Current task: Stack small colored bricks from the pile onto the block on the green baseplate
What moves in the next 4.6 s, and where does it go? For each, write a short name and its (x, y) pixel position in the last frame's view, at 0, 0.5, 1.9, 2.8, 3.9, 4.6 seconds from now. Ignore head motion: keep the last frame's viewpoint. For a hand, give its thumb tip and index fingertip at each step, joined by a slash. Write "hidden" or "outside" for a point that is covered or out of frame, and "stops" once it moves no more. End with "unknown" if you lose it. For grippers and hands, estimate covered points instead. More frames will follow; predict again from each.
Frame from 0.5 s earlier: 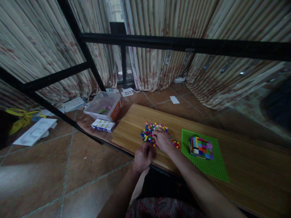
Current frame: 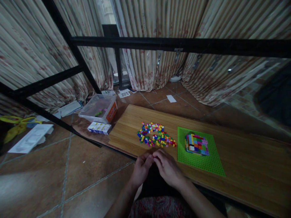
small green brick: hidden hidden (152, 147) (161, 163) hidden hidden
left hand: (153, 156)/(153, 163) (146, 147)/(146, 151) (150, 146)/(152, 148) (161, 161)/(157, 169) (151, 146)/(152, 146) (150, 145)/(150, 145)
right hand: (155, 158)/(153, 162) (154, 137)/(152, 138) (154, 149)/(149, 147) (163, 163)/(161, 164) (162, 138)/(161, 138) (147, 130)/(146, 129)

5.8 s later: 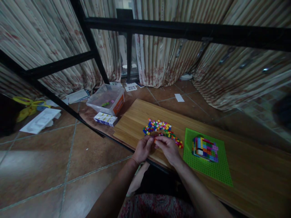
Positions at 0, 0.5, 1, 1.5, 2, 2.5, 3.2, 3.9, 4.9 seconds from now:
left hand: (153, 139)/(154, 145) (153, 135)/(154, 137) (151, 134)/(153, 134) (152, 135)/(153, 138) (156, 137)/(156, 142) unknown
right hand: (156, 140)/(154, 139) (157, 130)/(155, 127) (155, 131)/(154, 128) (153, 136)/(153, 136) (155, 139)/(154, 140) (163, 134)/(162, 135) (159, 125)/(156, 125) (154, 126)/(152, 124) (160, 134)/(159, 134)

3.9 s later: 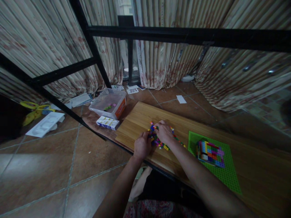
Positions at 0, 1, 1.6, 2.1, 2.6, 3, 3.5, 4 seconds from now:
left hand: (149, 139)/(151, 134) (163, 138)/(161, 142) (164, 142)/(162, 146) (163, 139)/(161, 144) (164, 137)/(164, 138) (165, 144)/(164, 147) (162, 137)/(163, 136) (143, 134)/(144, 132)
right hand: (156, 130)/(154, 128) (162, 138)/(161, 138) (162, 142)/(161, 143) (168, 138)/(166, 138) (165, 137)/(162, 140) (167, 145)/(164, 149) (172, 135)/(169, 133) (174, 134)/(170, 133)

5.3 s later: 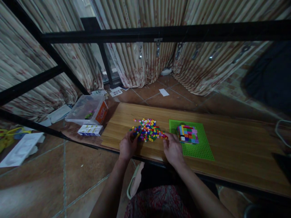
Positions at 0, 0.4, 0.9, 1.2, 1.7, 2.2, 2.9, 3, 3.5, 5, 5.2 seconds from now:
small yellow brick: hidden hidden hidden (153, 141) (150, 143) (162, 143) (183, 144) (193, 144) (160, 144) hidden hidden
left hand: (137, 138)/(134, 132) (134, 138)/(133, 132) (130, 136)/(131, 131) (130, 137)/(131, 127) (129, 137)/(131, 128) (130, 137)/(133, 130) (130, 132)/(130, 129) (130, 132)/(130, 129) (126, 134)/(129, 129) stops
right hand: (165, 140)/(163, 134) (160, 138)/(159, 132) (160, 138)/(158, 135) (155, 142)/(154, 136) (150, 145)/(148, 142) (151, 142)/(148, 142) (183, 145)/(180, 142) (192, 145)/(190, 143) (161, 145)/(157, 144) (146, 132)/(143, 131) (136, 137)/(135, 135)

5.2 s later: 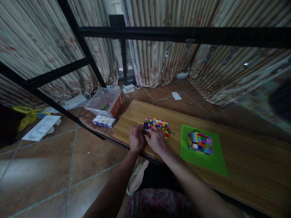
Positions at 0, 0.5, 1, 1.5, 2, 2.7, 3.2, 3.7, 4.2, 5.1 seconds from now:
small blue brick: hidden hidden (145, 130) (197, 142) (211, 142) (213, 138) (209, 139) (209, 138) (207, 137) hidden
right hand: (146, 135)/(146, 132) (144, 134)/(145, 132) (147, 132)/(145, 130) (200, 145)/(196, 141) (215, 143)/(211, 142) (214, 139)/(212, 137) (210, 138)/(209, 138) (209, 137)/(208, 138) (208, 136)/(207, 139) (175, 152)/(172, 150)

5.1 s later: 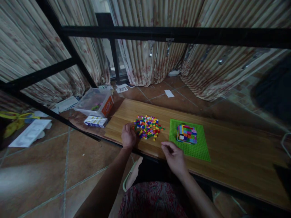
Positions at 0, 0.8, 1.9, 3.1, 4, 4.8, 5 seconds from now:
small purple-blue brick: hidden hidden (144, 125) (194, 133) (194, 133) hidden hidden
right hand: (163, 146)/(161, 145) (147, 135)/(144, 136) (146, 127)/(144, 127) (197, 134)/(194, 135) (196, 132)/(195, 135) (161, 142)/(159, 141) (154, 141)/(153, 139)

